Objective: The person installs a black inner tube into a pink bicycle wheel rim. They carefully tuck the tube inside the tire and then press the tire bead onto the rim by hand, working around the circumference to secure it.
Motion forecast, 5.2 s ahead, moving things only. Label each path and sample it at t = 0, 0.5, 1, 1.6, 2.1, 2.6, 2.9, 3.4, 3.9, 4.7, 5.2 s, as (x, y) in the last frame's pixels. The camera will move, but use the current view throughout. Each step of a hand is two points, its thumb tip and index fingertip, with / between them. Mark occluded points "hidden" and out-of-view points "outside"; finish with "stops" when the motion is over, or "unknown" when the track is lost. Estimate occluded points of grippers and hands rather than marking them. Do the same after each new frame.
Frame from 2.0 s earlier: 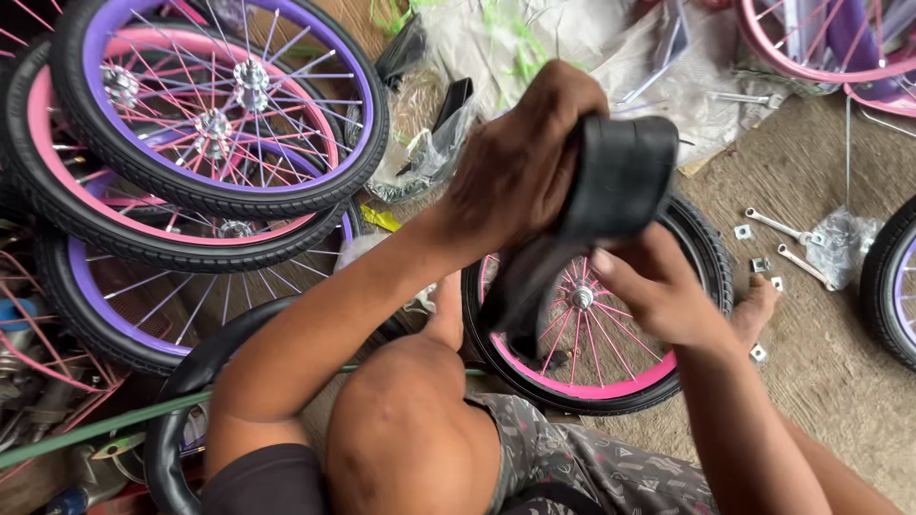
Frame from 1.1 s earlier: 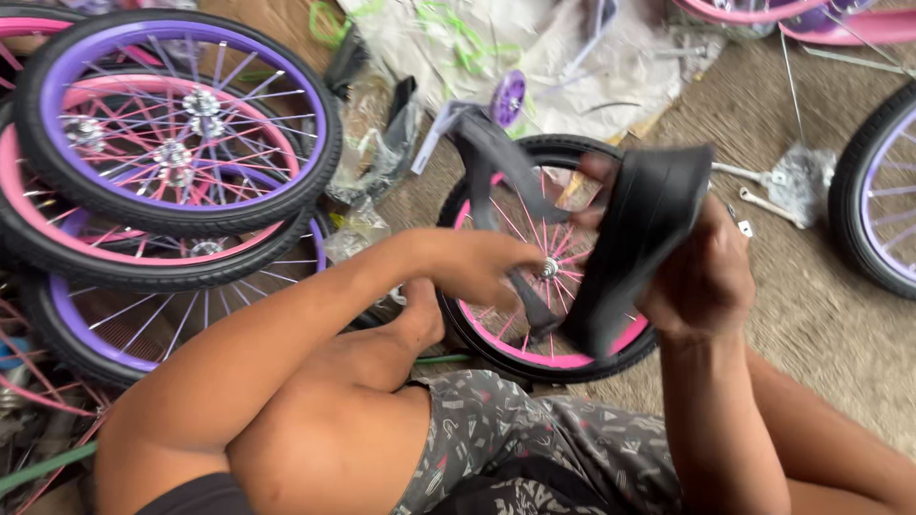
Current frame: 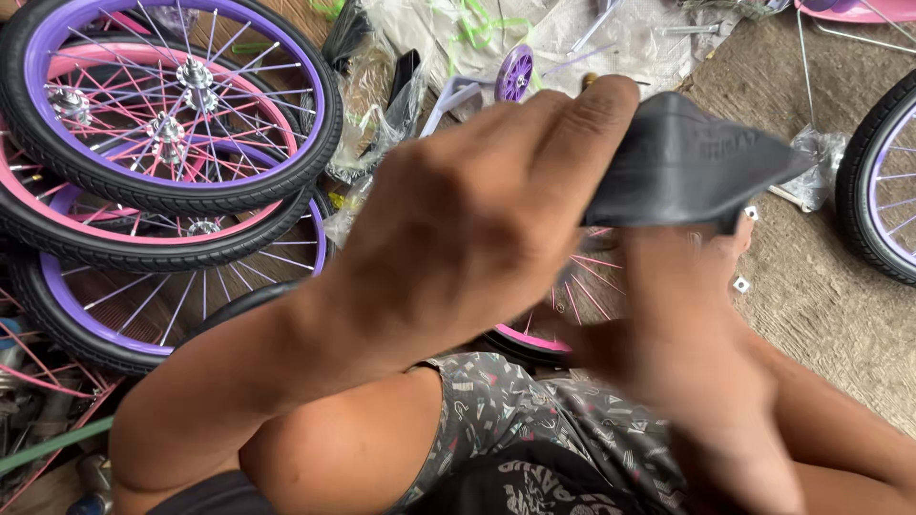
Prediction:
black inner tube: (687, 164) (658, 397) (526, 260) (561, 296) (601, 285) (846, 391) (783, 364) (622, 284) (674, 292) (653, 333) (668, 364)
pink wheel with black tire: (565, 286) (565, 286) (565, 286) (565, 286) (553, 234) (554, 239) (570, 249) (560, 251) (543, 264) (585, 293) (616, 324)
left hand: (621, 196)/(641, 72) (729, 455)/(695, 485) (506, 176)/(492, 185) (516, 222)/(488, 187) (517, 184)/(488, 164) (518, 189)/(486, 160) (550, 193)/(531, 147) (566, 189)/(553, 163) (582, 210)/(572, 186) (618, 338)/(594, 290) (644, 385)/(611, 329)
right hand: (635, 289)/(636, 263) (710, 321)/(750, 215) (555, 237)/(560, 206) (602, 306)/(569, 262) (657, 319)/(646, 262) (692, 242)/(691, 203) (667, 268)/(642, 219) (616, 269)/(605, 260) (625, 241)/(614, 227) (669, 329)/(648, 291) (700, 353)/(675, 319)

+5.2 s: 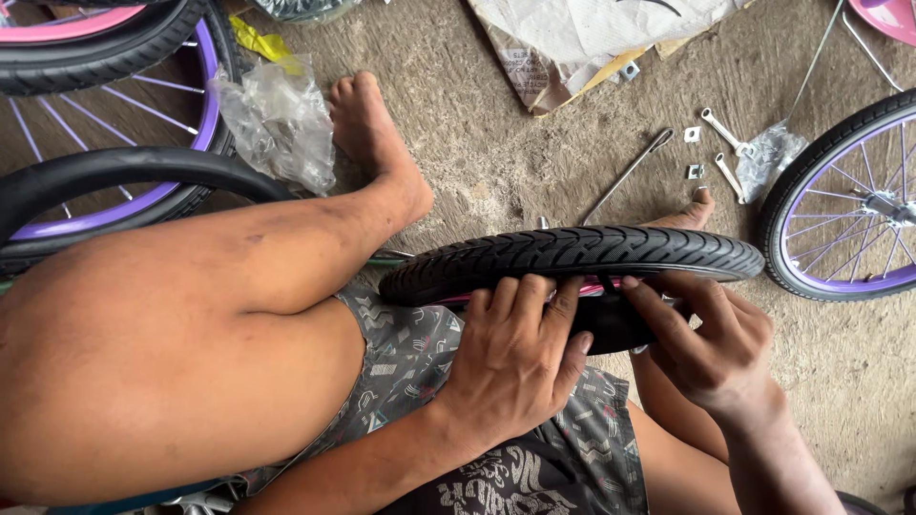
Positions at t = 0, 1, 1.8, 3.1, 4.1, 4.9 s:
black inner tube: (613, 322) (610, 361) (620, 320) (606, 236) (596, 241) (589, 234)
pink wheel with black tire: (572, 272) (569, 304) (568, 282) (534, 200) (537, 211) (533, 198)
left hand: (589, 341)/(570, 278) (585, 387)/(571, 326) (567, 305)/(592, 285) (515, 95)/(525, 64) (492, 100)/(515, 59) (480, 93)/(493, 56)
right hand: (636, 312)/(632, 279) (638, 355)/(629, 341) (622, 321)/(610, 296) (544, 112)/(548, 61) (527, 106)/(532, 76) (512, 104)/(524, 66)

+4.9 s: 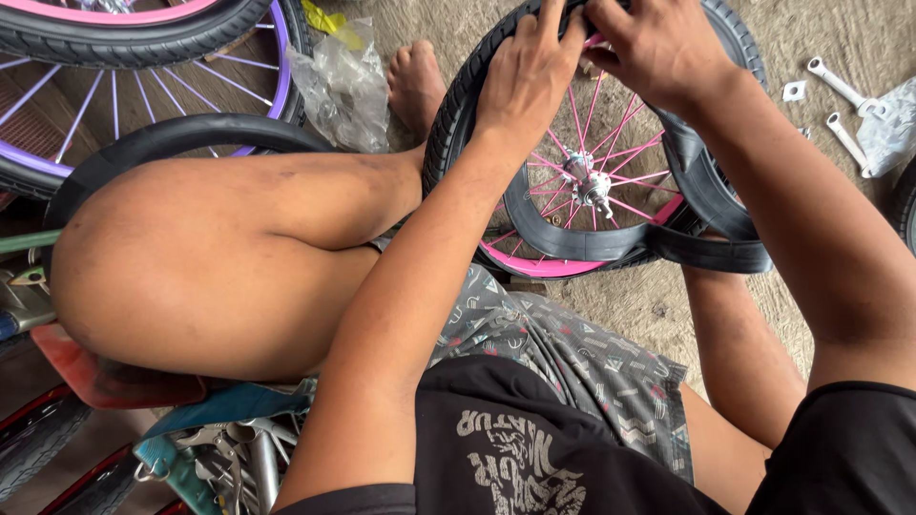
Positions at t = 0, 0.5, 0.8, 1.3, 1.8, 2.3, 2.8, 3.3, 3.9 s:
black inner tube: (673, 207) (638, 236) (696, 189) (698, 181) (687, 176) (686, 170) (682, 170) (687, 168) (612, 239)
left hand: (555, 54)/(569, 11) (556, 55)/(575, 0) (560, 62)/(578, 8) (557, 53)/(570, 4) (553, 52)/(563, 9) (551, 52)/(570, 1) (548, 65)/(571, 34) (551, 63)/(576, 28) (563, 69)/(582, 35)
right hand: (589, 63)/(604, 18) (599, 75)/(635, 43) (592, 79)/(608, 66) (583, 60)/(589, 58) (578, 63)/(586, 60) (575, 62)/(580, 57) (568, 70)/(575, 75) (567, 66)/(582, 72) (619, 66)/(672, 11)

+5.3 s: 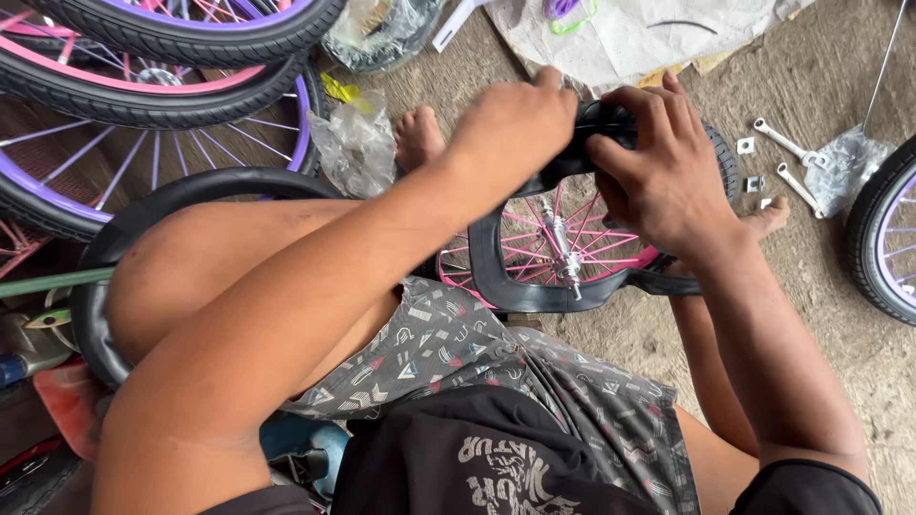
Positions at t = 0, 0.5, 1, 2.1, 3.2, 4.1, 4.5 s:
black inner tube: (572, 286) (590, 274) (599, 262) (620, 260) (607, 185) (572, 250) (574, 291)
pink wheel with black tire: (572, 222) (562, 209) (554, 213) (564, 217) (581, 221) (569, 262) (568, 282)
left hand: (535, 127)/(542, 103) (530, 103)/(546, 58) (514, 105)/(515, 88) (534, 140)/(531, 98) (576, 161)/(559, 160) (594, 374)/(568, 300) (587, 417)/(579, 368)
right hand: (596, 173)/(597, 147) (575, 136)/(579, 120) (555, 94)/(562, 62) (573, 114)/(586, 84) (648, 169)/(685, 123) (607, 398)/(637, 339) (608, 440)/(632, 363)

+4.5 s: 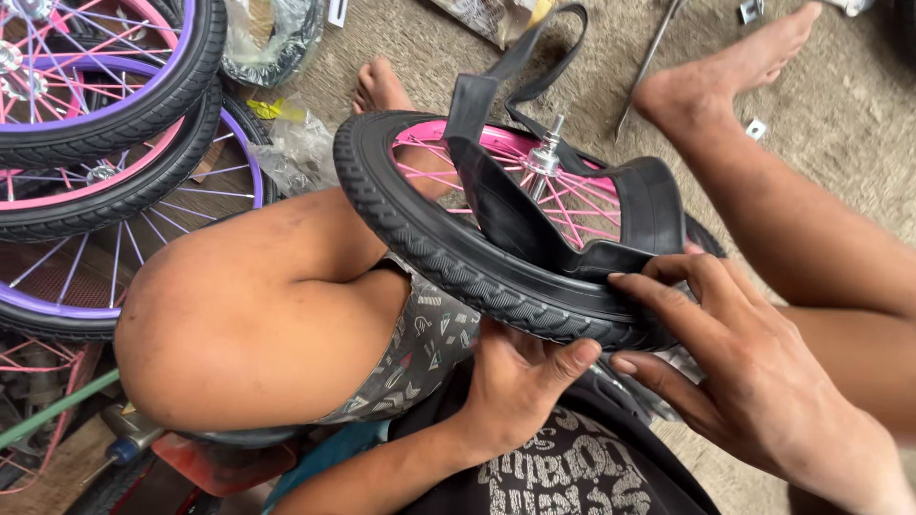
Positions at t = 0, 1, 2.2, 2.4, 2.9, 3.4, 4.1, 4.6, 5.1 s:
black inner tube: (537, 222) (563, 276) (599, 218) (602, 215) (592, 211) (596, 213) (592, 210) (585, 205) (582, 208)
pink wheel with black tire: (527, 215) (543, 256) (559, 225) (559, 223) (555, 229) (559, 226) (560, 227) stops
left hand: (587, 349)/(575, 298) (597, 426)/(598, 392) (550, 372)/(554, 366) (545, 372)/(549, 366) (526, 406)/(549, 360) (530, 412)/(551, 359) (548, 378)/(553, 367) (526, 389)/(550, 360) (472, 362)/(499, 314)
right hand: (619, 364)/(619, 277) (608, 427)/(630, 364) (572, 415)/(584, 371) (575, 414)/(579, 374) (570, 419)/(575, 372) (579, 408)/(578, 379) (573, 425)/(580, 372) (563, 422)/(580, 377) (543, 413)/(569, 355)

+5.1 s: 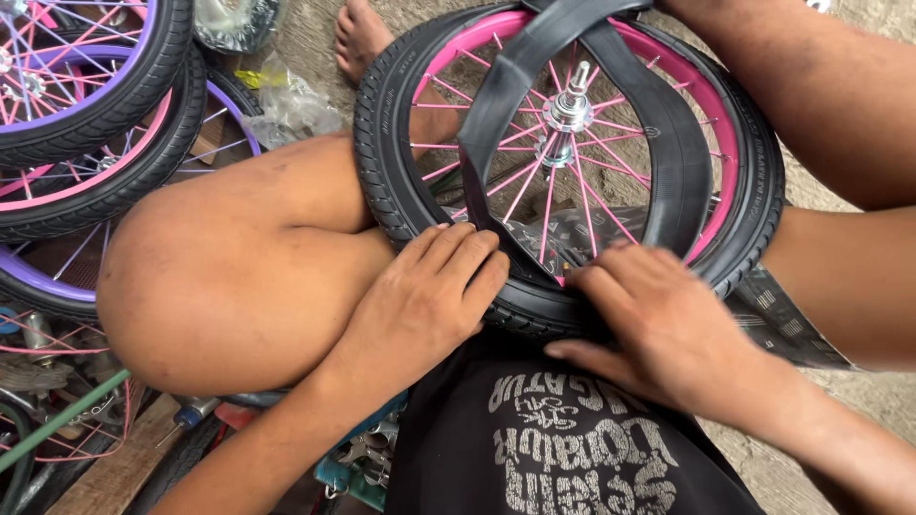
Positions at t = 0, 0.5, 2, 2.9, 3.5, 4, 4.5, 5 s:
black inner tube: (587, 122) (608, 126) (588, 135) (602, 129) (601, 135) (603, 141) (607, 136) (574, 154)
pink wheel with black tire: (567, 154) (593, 169) (567, 182) (607, 212) (615, 218) (616, 215) (613, 212) (610, 238)
left hand: (478, 306)/(500, 253) (508, 350)/(500, 266) (538, 373)/(547, 322) (535, 390)/(559, 291) (546, 396)/(555, 321) (554, 401)/(567, 335) (572, 407)/(574, 341) (537, 408)/(560, 319)
right hand: (557, 354)/(583, 291) (612, 374)/(626, 312) (584, 391)/(594, 333) (799, 376)/(736, 294) (608, 418)/(597, 330) (619, 422)/(601, 345) (601, 416)/(606, 335) (727, 437)/(678, 336)

